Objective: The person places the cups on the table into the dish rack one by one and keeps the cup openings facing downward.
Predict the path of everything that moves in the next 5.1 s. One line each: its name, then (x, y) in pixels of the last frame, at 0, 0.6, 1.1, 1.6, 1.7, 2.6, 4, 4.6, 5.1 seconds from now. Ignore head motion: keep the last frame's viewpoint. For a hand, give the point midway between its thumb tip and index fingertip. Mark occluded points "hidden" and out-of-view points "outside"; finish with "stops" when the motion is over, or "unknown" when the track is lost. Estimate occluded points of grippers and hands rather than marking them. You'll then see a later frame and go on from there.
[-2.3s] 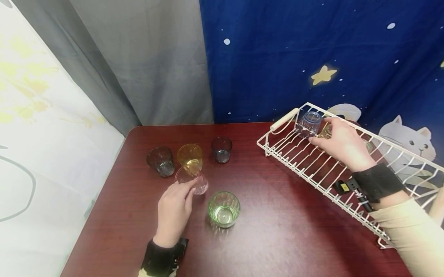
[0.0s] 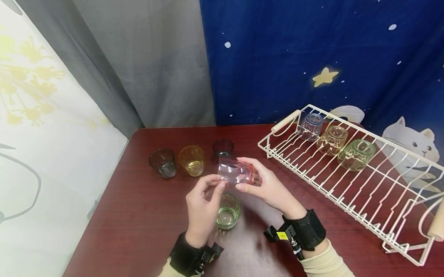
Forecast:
pink glass: (238, 172) (238, 171) (240, 173) (247, 169) (250, 166) (291, 147) (356, 143) (391, 151) (401, 157)
left hand: (227, 181) (228, 182) (230, 185) (231, 186) (231, 187) (237, 203) (239, 215) stops
right hand: (241, 172) (243, 172) (250, 171) (257, 164) (260, 161) (296, 140) (362, 134) (399, 142) (411, 149)

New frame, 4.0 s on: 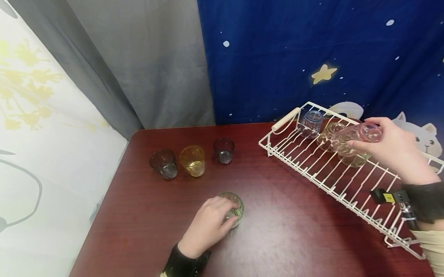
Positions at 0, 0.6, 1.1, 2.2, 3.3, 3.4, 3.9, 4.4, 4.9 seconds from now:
pink glass: (357, 138) (392, 146) (402, 152) hidden (384, 167) stops
green glass: (232, 209) (232, 209) (232, 209) (230, 208) (230, 208) (229, 207) (224, 201) (225, 195) (231, 182)
left hand: (241, 214) (242, 214) (242, 214) (243, 221) (240, 224) (240, 223) (234, 215) (233, 205) (231, 191)
right hand: (363, 130) (399, 137) (411, 144) unknown

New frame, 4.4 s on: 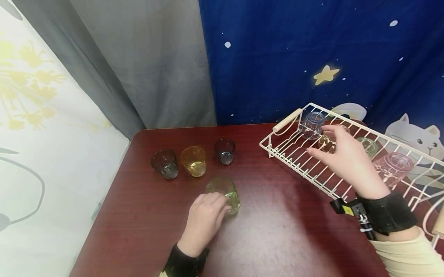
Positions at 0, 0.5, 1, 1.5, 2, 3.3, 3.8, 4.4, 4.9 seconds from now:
green glass: (224, 195) (229, 182) (237, 176) (241, 173) (242, 174) (251, 157) (275, 139) (295, 138) (295, 142)
left hand: (233, 206) (231, 192) (232, 185) (232, 182) (235, 182) (235, 181) (214, 173) (182, 163) (176, 163)
right hand: (319, 138) (280, 152) (265, 163) (253, 173) (253, 173) (263, 149) (283, 131) (303, 129) (302, 132)

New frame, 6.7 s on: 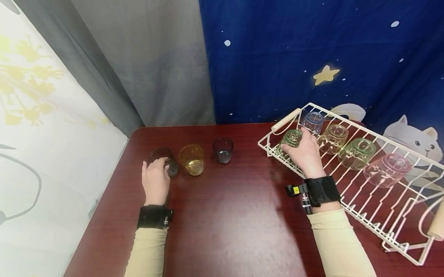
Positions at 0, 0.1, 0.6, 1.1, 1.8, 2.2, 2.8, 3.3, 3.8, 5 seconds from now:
dark gray glass: (164, 160) (164, 160) (158, 155) (173, 150) (222, 159) (233, 161) (234, 162) (237, 161) (243, 158) (310, 144)
left hand: (170, 163) (169, 163) (163, 156) (175, 154) (213, 164) (223, 169) (225, 170) (227, 167) (231, 167) (204, 155)
right hand: (297, 136) (299, 135) (294, 133) (280, 136) (255, 153) (248, 159) (247, 161) (249, 160) (258, 154) (317, 139)

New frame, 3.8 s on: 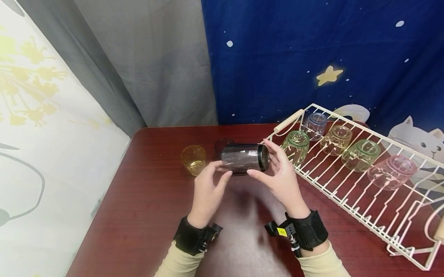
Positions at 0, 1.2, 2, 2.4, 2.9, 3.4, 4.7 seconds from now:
dark gray glass: (245, 158) (312, 142) (331, 152) (323, 155) (319, 159) (320, 160) (325, 162)
left hand: (233, 168) (206, 156) (208, 160) (206, 160) (206, 161) stops
right hand: (260, 155) (320, 140) (338, 146) (330, 149) (326, 153) (328, 155) (320, 150)

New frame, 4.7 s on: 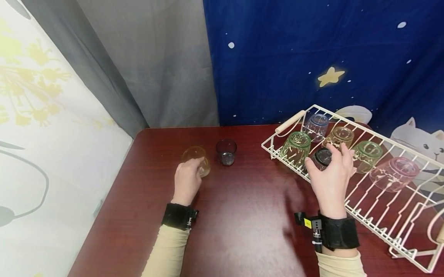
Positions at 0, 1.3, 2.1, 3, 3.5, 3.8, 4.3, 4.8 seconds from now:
yellow glass: (198, 160) (235, 159) (241, 163) (247, 160) (263, 156) (286, 149) (318, 147) (354, 154)
left hand: (205, 163) (225, 164) (232, 167) (235, 167) (240, 165) (239, 163) (235, 161) (236, 158)
right hand: (321, 151) (265, 156) (259, 160) (265, 157) (281, 150) (304, 145) (334, 141) (369, 144)

